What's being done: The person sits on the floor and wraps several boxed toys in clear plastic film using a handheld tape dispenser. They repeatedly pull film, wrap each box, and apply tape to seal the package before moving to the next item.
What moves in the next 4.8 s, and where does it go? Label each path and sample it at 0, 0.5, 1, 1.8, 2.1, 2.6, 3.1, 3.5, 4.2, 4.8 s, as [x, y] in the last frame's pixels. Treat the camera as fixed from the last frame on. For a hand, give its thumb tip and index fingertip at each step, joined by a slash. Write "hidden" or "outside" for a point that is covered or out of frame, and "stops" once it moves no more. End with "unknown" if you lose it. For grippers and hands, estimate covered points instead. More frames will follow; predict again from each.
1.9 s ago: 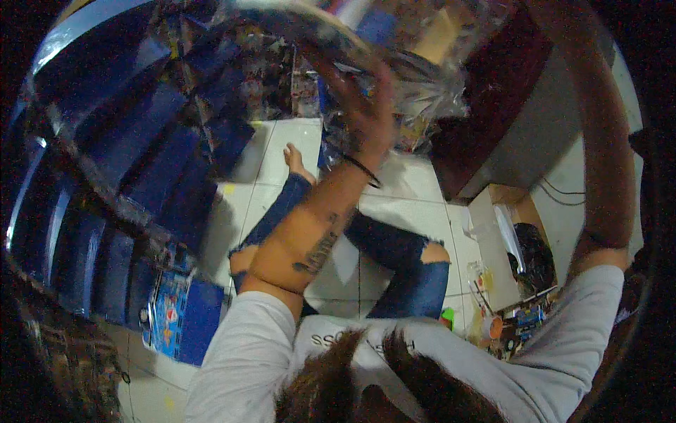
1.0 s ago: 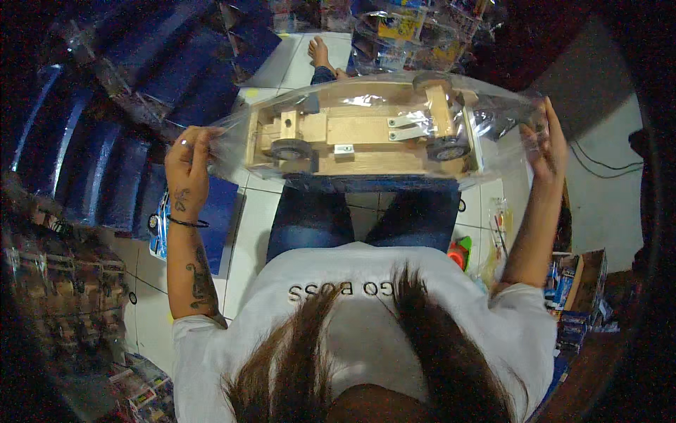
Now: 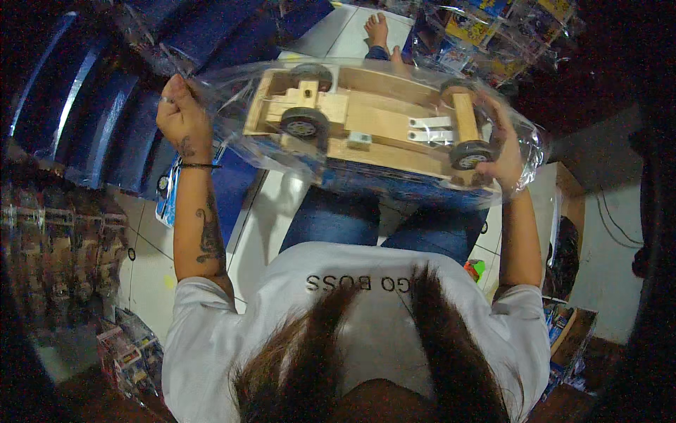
blue wooden toy truck with cartoon print: [372, 132] [394, 134] [449, 134] [373, 113] [356, 112] [358, 114] [406, 144] [427, 158] [415, 150] [442, 148]
clear plastic wrap: [370, 129] [389, 128] [426, 113] [366, 91] [346, 91] [347, 96] [416, 131] [427, 143] [398, 137] [426, 147]
left hand: [175, 81]/[195, 86] [173, 60]/[193, 70] [445, 124]/[420, 69] [263, 72]/[274, 68] [255, 79]/[267, 78] [258, 76]/[279, 80] [323, 120]/[335, 108] [350, 135]/[361, 111] [438, 214]/[456, 154] [444, 186]/[467, 150]
right hand: [469, 168]/[484, 89] [561, 109]/[545, 122] [341, 27]/[376, 48] [446, 61]/[436, 56] [450, 144]/[423, 138] [457, 147]/[432, 143] [548, 76]/[550, 66] [523, 125]/[527, 105] [476, 110]/[466, 95] [455, 179]/[452, 151]

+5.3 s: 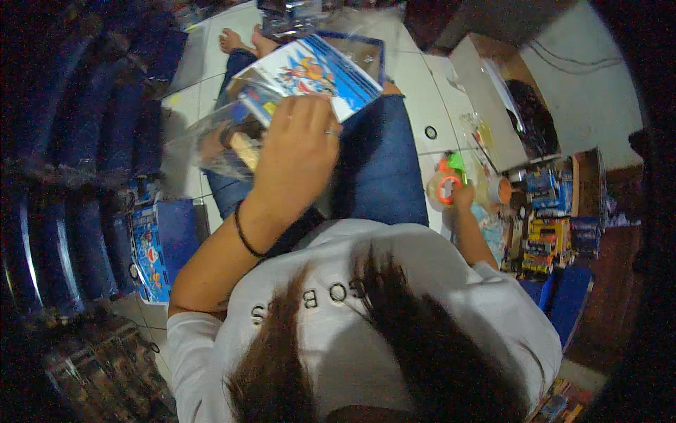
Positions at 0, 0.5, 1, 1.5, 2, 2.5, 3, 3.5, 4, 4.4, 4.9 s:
blue wooden toy truck with cartoon print: [306, 95] [287, 111] [280, 113] [289, 105] [288, 104] [271, 93] [234, 105] [304, 107] [290, 114] [295, 115] [307, 115]
clear plastic wrap: [290, 97] [286, 107] [271, 113] [288, 97] [275, 93] [271, 93] [229, 105] [293, 103] [285, 112] [285, 116] [298, 116]
green and orange tape dispenser: [449, 182] [294, 25] [324, 55] [376, 183] [431, 155] hidden hidden hidden hidden hidden hidden
left hand: [328, 135]/[323, 114] [332, 138]/[329, 112] [333, 138]/[329, 126] [321, 138]/[356, 110] [243, 167]/[274, 148] [249, 10]/[227, 13] [157, 51]/[162, 72] [174, 133]/[179, 158] [259, 116]/[238, 94] [300, 97]/[297, 95] [301, 99]/[297, 103]
right hand: [449, 179]/[460, 176] outside [331, 23]/[332, 6] [391, 209]/[389, 169] [438, 154]/[450, 149] [306, 172]/[328, 116] [326, 73]/[323, 82] [395, 35]/[392, 43] [317, 92]/[320, 86] [306, 93]/[307, 88] [436, 163]/[441, 169]

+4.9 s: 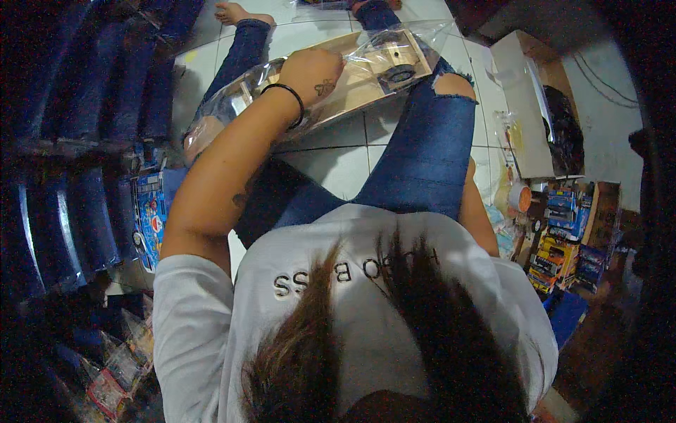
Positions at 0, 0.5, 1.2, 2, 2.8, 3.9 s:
blue wooden toy truck with cartoon print: [338, 87] [329, 85] [328, 84] [340, 76] [365, 86] [357, 106]
clear plastic wrap: [327, 87] [320, 86] [321, 85] [334, 76] [364, 75] [363, 106]
green and orange tape dispenser: hidden [384, 6] [378, 42] [499, 127] [465, 116] [465, 116]
left hand: [334, 69]/[328, 72] [341, 67]/[336, 70] [355, 65]/[347, 68] [347, 43]/[334, 36] [265, 20]/[308, 48] [368, 192]/[385, 135]
right hand: [461, 151]/[464, 158] outside [381, 33]/[376, 15] [494, 144]/[508, 127] [398, 21]/[370, 33] [356, 89]/[352, 58]

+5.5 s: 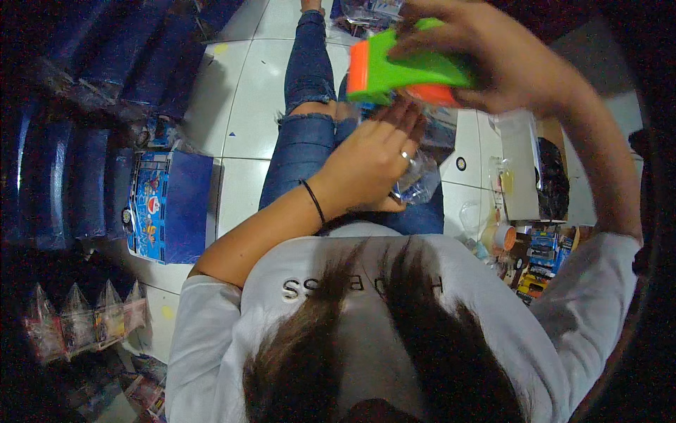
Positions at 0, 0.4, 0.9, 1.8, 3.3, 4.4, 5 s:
blue wooden toy truck with cartoon print: [396, 137] [400, 116] [388, 93] [403, 113] [410, 133] [397, 119] [388, 109]
clear plastic wrap: [399, 146] [401, 122] [386, 100] [403, 96] [410, 130] [400, 104] [393, 94]
green and orange tape dispenser: [412, 69] [475, 136] [454, 156] [454, 156] [424, 43] [466, 180] hidden
left hand: [396, 201]/[418, 122] [387, 198]/[408, 123] [436, 81]/[418, 60] [385, 120]/[337, 78] [399, 167]/[430, 111] [386, 175]/[415, 140] [422, 54]/[429, 55]
right hand: [449, 83]/[404, 49] [491, 162]/[474, 135] [469, 145]/[475, 138] [435, 48]/[463, 22] [460, 54]/[460, 13] [468, 179]/[461, 166] [464, 68]/[439, 51]

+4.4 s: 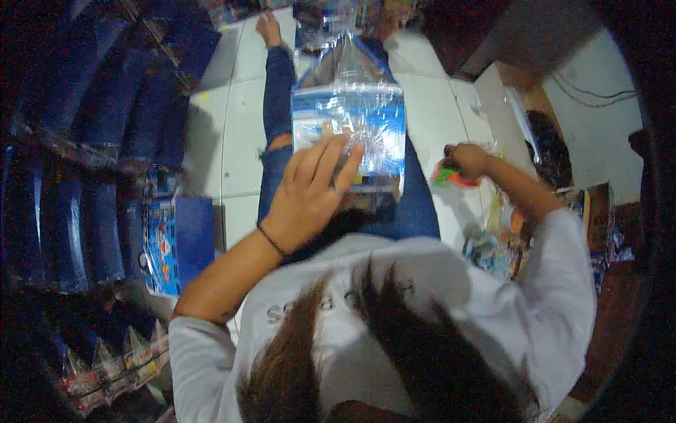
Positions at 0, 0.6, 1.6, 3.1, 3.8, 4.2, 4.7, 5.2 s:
blue wooden toy truck with cartoon print: [349, 132] [350, 124] [307, 150] [297, 150] [292, 152] [301, 151] [296, 150] [296, 155]
clear plastic wrap: [349, 118] [351, 109] [316, 143] [299, 138] [295, 142] [301, 142] [293, 142] [297, 146]
left hand: [353, 186]/[367, 147] [361, 65]/[376, 63] [375, 220]/[383, 192] [276, 112]/[272, 114] [279, 115]/[273, 114] [291, 125]/[280, 118] [275, 145]/[263, 138] [292, 120]/[296, 125]
right hand: [458, 172]/[448, 161] [416, 65]/[393, 54] [295, 81]/[289, 88] [297, 110]/[298, 107] [296, 110]/[286, 103] [314, 104]/[311, 97] [312, 120]/[303, 113] [303, 118]/[298, 114]

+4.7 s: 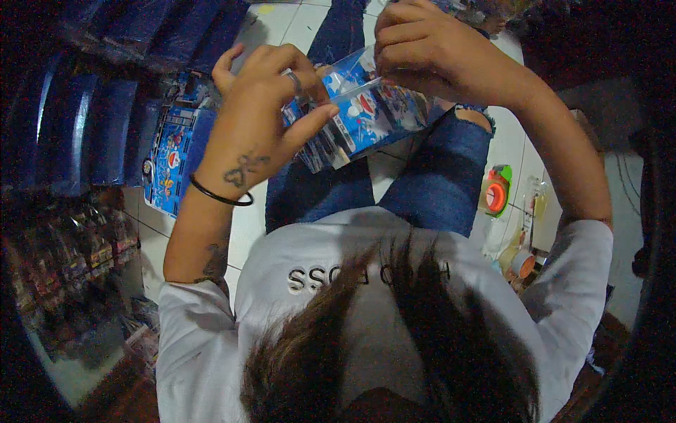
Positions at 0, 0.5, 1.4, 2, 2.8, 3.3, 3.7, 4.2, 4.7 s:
blue wooden toy truck with cartoon print: [364, 111] [361, 116] [356, 112] [363, 115] [360, 114] [367, 119] [372, 108] [378, 106] [368, 116]
clear plastic wrap: [364, 100] [366, 106] [356, 104] [368, 105] [360, 108] [373, 109] [376, 101] [394, 97] [385, 106]
left hand: [341, 96]/[328, 81] [372, 73]/[372, 79] [328, 120]/[319, 104] [371, 87]/[365, 82] [323, 141]/[314, 127] [367, 94]/[361, 81] [376, 106]/[365, 92] [365, 117]/[358, 110] [330, 141]/[333, 135]
right hand: [398, 85]/[389, 71] [388, 78]/[384, 70] [408, 102]/[407, 90] [398, 94]/[389, 83] [409, 102]/[402, 89] [409, 93]/[399, 80] [406, 102]/[390, 87] [439, 71]/[432, 55] [379, 147]/[366, 119]

